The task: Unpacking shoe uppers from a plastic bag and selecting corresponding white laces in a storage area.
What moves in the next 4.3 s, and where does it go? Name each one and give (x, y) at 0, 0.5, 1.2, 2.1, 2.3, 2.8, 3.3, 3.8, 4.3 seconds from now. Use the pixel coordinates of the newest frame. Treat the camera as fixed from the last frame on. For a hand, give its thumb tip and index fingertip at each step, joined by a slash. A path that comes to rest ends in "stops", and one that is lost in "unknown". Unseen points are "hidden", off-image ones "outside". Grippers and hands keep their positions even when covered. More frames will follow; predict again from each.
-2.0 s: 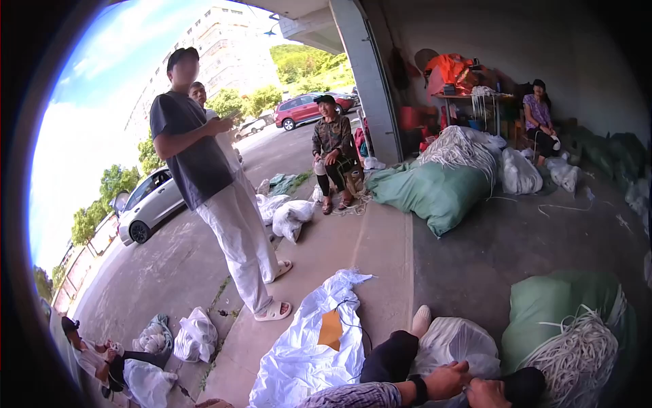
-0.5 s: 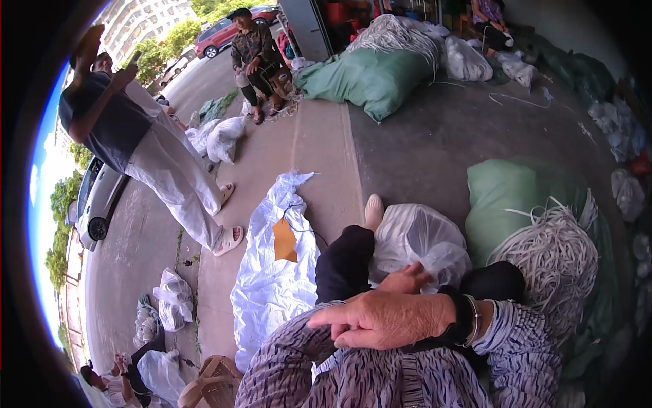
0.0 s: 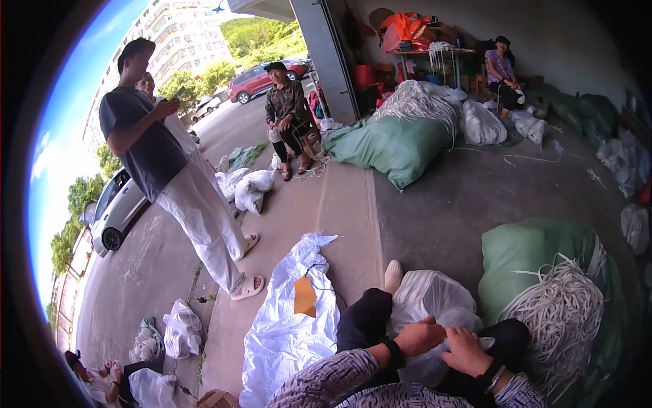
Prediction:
left hand: (438, 341)/(442, 335) (441, 339)/(443, 332) (441, 333)/(443, 326) (443, 337)/(447, 329) (438, 339)/(449, 323) (441, 345)/(448, 341) (442, 342)/(447, 335) (437, 334)/(441, 324) (444, 343)/(447, 333)
right hand: (441, 348)/(449, 329) (439, 348)/(445, 347) (442, 344)/(439, 351) (446, 343)/(441, 355) (444, 346)/(442, 351) (445, 351)/(450, 350) (444, 348)/(451, 348) (448, 344)/(450, 349) (452, 347)/(459, 339)

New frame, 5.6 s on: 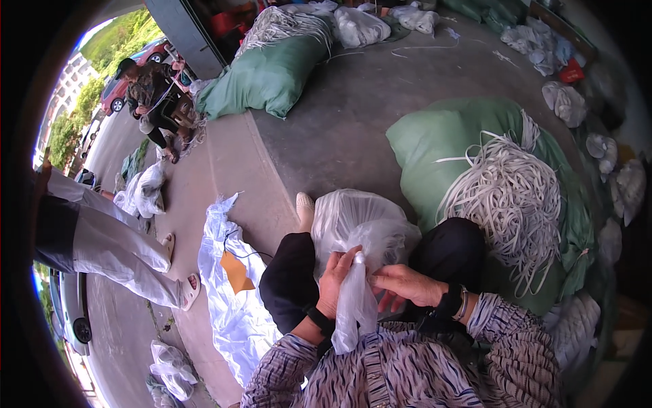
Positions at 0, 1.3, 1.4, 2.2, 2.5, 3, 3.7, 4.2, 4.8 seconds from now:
translucent white plastic bag: (361, 240) (367, 245) (362, 245) (359, 240) (359, 242) (346, 245) (346, 245) (349, 248) (350, 237)
left hand: (362, 272)/(357, 247) (359, 277)/(351, 257) (344, 264)/(339, 259) (358, 274)/(354, 261) (358, 274)/(353, 262) (371, 291)/(367, 273) (353, 306)/(353, 299) (313, 282)/(306, 267) (360, 272)/(358, 258)
right hand: (372, 277)/(369, 285) (444, 225)/(421, 218) (417, 226)/(410, 208) (370, 276)/(371, 272) (384, 277)/(378, 269) (384, 270)/(378, 256) (377, 256)/(376, 256) (388, 244)/(387, 243) (383, 233)/(377, 226)

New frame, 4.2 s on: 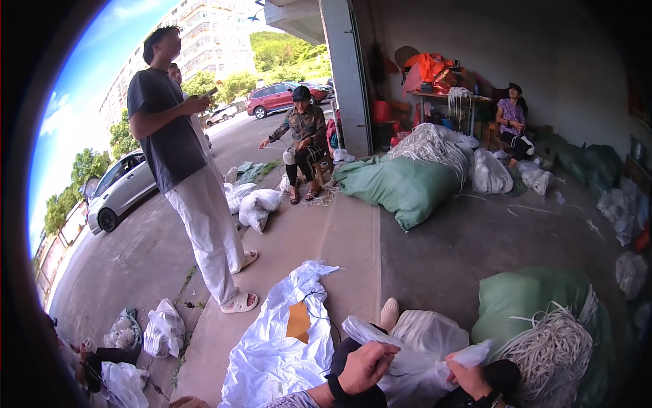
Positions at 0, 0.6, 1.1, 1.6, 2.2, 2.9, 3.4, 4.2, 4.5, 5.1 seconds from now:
left hand: (391, 362)/(394, 350) (417, 375)/(423, 364) (421, 369)/(424, 364) (411, 397)/(410, 390) (423, 376)/(417, 375) (399, 374)/(401, 366) outside/(400, 407) (416, 406)/(434, 391) (402, 393)/(395, 382) (310, 346)/(306, 318)
right hand: (450, 363)/(449, 362) (450, 354)/(449, 347) (430, 368)/(432, 364) (448, 344)/(447, 334) (446, 371)/(439, 364) (457, 349)/(452, 327) (501, 313)/(508, 322) (436, 406)/(435, 405) (461, 397)/(466, 391) (512, 357)/(517, 332)

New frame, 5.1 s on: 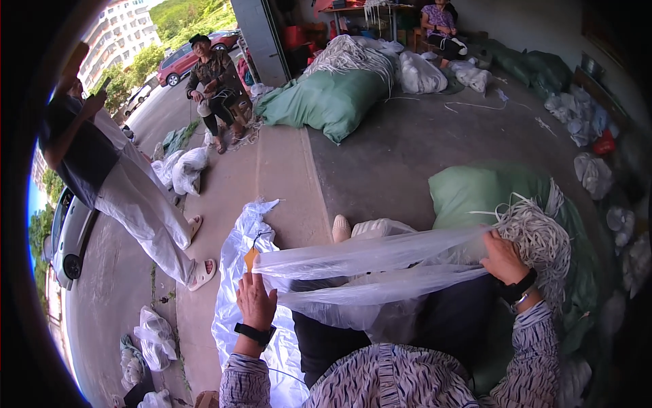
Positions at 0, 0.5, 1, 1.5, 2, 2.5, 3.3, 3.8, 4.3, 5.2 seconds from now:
translucent white plastic bag: (379, 277) (386, 275) (367, 270) (363, 272) (366, 272) (393, 266) (383, 250) (381, 235) (378, 248) (383, 247)
left hand: (272, 294)/(257, 266) (291, 299)/(288, 278) (285, 291)/(270, 269) (281, 278)/(273, 263) (374, 290)/(378, 281) (361, 288)/(361, 258) (357, 242)/(353, 240) (366, 259)/(365, 253) (352, 259)/(351, 257) (353, 257)/(351, 259)
right hand: (488, 262)/(487, 234) (456, 273)/(451, 261) (387, 293)/(385, 289) (404, 280)/(402, 272) (419, 288)/(413, 271) (450, 247)/(453, 234) (419, 229)/(414, 225) (395, 240)/(397, 242) (408, 229)/(407, 219) (408, 278)/(403, 261)

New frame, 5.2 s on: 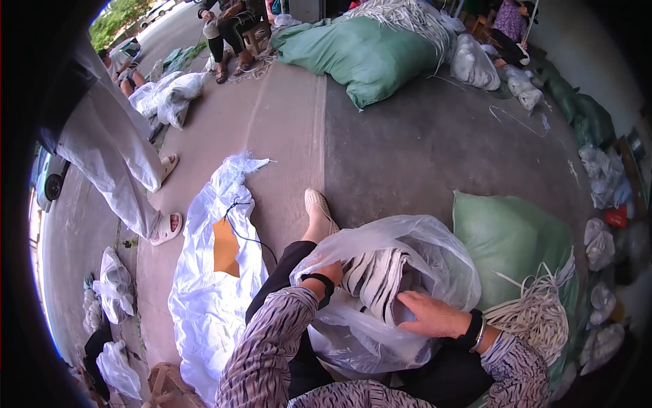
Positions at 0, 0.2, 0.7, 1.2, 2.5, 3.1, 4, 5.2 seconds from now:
translucent white plastic bag: (387, 296) (389, 298) (404, 301) (404, 301) (404, 301) (404, 301) (404, 301) (384, 307)
stack of white shoe uppers: (377, 277) (379, 283) (399, 271) (398, 271) (389, 301) (346, 333) (355, 310) (361, 313)
left hand: (338, 261)/(336, 259) (342, 271)/(337, 269) (370, 274)/(363, 269) (375, 268)/(363, 270) (335, 359)/(326, 321) (310, 347)/(318, 339) (341, 321)/(333, 313) (328, 315)/(321, 308)
right hand: (402, 327)/(401, 300) (401, 344)/(398, 315) (424, 299)/(430, 288) (407, 294)/(406, 279) outside/(441, 406) outside/(398, 401) (372, 367)/(384, 354) (378, 348)/(388, 329)

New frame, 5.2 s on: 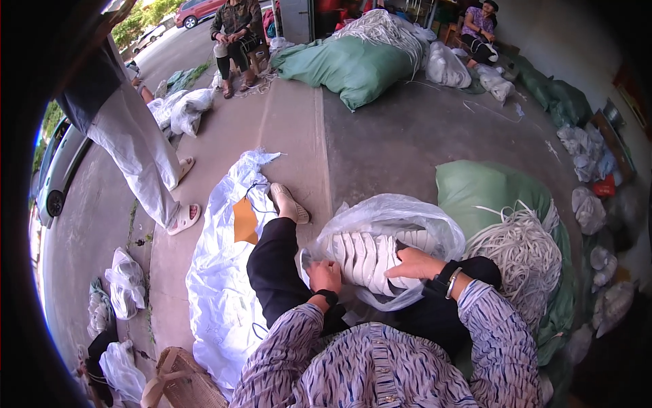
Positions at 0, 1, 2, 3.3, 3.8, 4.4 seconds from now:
translucent white plastic bag: (387, 235) (398, 224) (376, 214) (374, 223) (374, 223) (362, 219)
stack of white shoe uppers: (369, 261) (391, 233) (388, 223) (306, 274) (359, 223) (409, 232)
left hand: (340, 266)/(332, 265) (353, 227)/(350, 223) (383, 232)/(366, 219) (278, 297)/(256, 279) (333, 239)/(312, 209) (385, 263)/(379, 252)
right hand: (387, 273)/(394, 264) (404, 269)/(401, 255) (392, 266)/(389, 269) (344, 296)/(361, 290) (402, 258)/(408, 254) (400, 270)/(409, 256)

